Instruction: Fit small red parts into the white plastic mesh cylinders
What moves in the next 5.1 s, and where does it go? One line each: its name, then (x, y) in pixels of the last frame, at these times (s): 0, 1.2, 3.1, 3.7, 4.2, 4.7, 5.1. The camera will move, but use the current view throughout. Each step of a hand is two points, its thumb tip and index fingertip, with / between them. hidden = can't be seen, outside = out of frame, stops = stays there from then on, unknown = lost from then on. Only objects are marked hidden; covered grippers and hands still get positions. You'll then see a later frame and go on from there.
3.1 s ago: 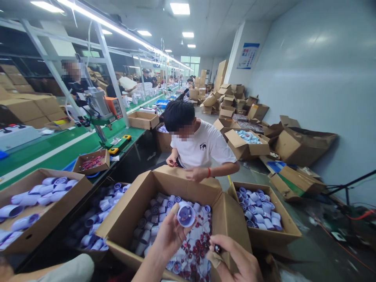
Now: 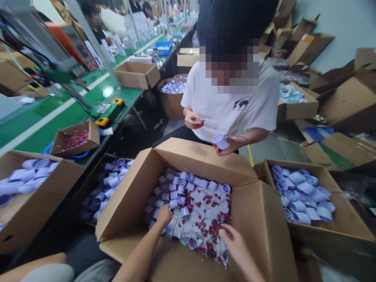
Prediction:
white plastic mesh cylinder: hidden (183, 229) (197, 244) (202, 216) (203, 214) (207, 221) (219, 234)
left hand: (174, 211)/(172, 207) (184, 270)/(195, 247) outside (191, 267)/(206, 226) (190, 266)/(204, 230) outside/(215, 237) outside/(241, 255)
right hand: (223, 228)/(219, 225) outside/(203, 281) unknown

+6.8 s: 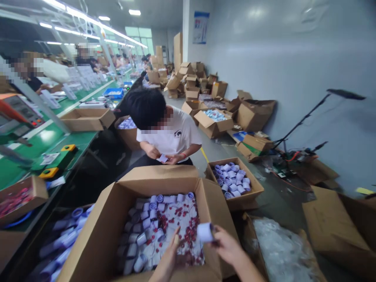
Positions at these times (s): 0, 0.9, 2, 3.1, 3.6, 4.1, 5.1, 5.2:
white plastic mesh cylinder: (206, 232) (250, 185) stops
white plastic mesh cylinder: hidden (146, 241) (156, 273) (169, 279) (164, 243) (165, 249) (172, 253) (172, 252)
small red wired part: hidden hidden (177, 250) (221, 237) hidden hidden (194, 267) (193, 265)
left hand: (175, 236)/(176, 228) (149, 234)/(149, 236) (141, 281)/(168, 252) outside/(168, 260) (170, 256)/(158, 226) (172, 249)/(162, 224) (172, 250)/(171, 240) (172, 250)/(171, 240)
right hand: (214, 232)/(214, 226) (170, 225)/(169, 227) (179, 257)/(175, 248) (219, 242)/(219, 235) unknown

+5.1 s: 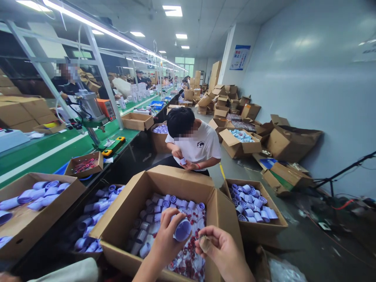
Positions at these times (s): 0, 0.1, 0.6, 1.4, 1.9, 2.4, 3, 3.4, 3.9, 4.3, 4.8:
white plastic mesh cylinder: (182, 230) (183, 230) (186, 234) (184, 227) (186, 227) (190, 231) (190, 229) (193, 231) (193, 227) stops
small red wired part: (200, 238) (200, 238) (191, 245) (204, 247) (200, 248) hidden hidden hidden hidden hidden hidden
left hand: (182, 230)/(184, 218) (182, 230)/(184, 218) (186, 236)/(188, 222) (189, 233)/(183, 216) (189, 233)/(187, 215) (188, 237)/(194, 219) (187, 236)/(192, 218) (186, 239)/(197, 221) (188, 234)/(196, 218) (192, 234)/(197, 214) (190, 233)/(197, 215)
right hand: (198, 237)/(198, 237) (199, 236)/(198, 236) (185, 248)/(186, 244) (200, 255)/(195, 244) (200, 256)/(191, 248) (206, 272)/(184, 262) (209, 263)/(193, 256) (206, 258)/(196, 259) (212, 259)/(196, 251) (213, 254)/(196, 247) (210, 249)/(196, 241)

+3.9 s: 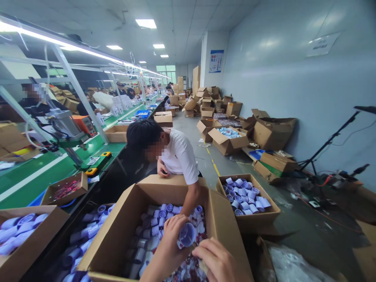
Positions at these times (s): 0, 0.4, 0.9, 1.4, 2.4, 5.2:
white plastic mesh cylinder: (187, 234) (187, 232) (187, 231) (188, 231) (195, 247) hidden
left hand: (183, 243)/(189, 223) (187, 242)/(190, 220) (185, 241)/(190, 220) (186, 241)/(191, 219) (194, 243)/(194, 235) unknown
right hand: (208, 263)/(191, 259) (208, 258)/(192, 254) (206, 254)/(191, 249) (205, 250)/(190, 246) (201, 246)/(196, 246) (181, 258)/(182, 259)

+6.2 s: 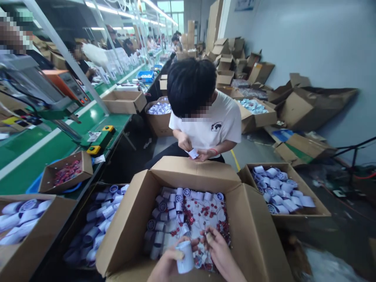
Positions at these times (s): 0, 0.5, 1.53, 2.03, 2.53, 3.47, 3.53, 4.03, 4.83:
white plastic mesh cylinder: (184, 256) (200, 266) (222, 266) outside outside outside outside outside (229, 252)
small red wired part: (206, 233) (229, 259) outside outside outside outside outside outside outside
left hand: (183, 258)/(189, 243) (195, 269)/(206, 236) (214, 266)/(227, 233) outside/(230, 247) outside/(222, 252) outside/(239, 258) outside/(236, 252) outside/(237, 258) (218, 241)/(219, 221)
right hand: (205, 233)/(205, 232) (229, 265)/(223, 257) outside outside outside outside outside unknown

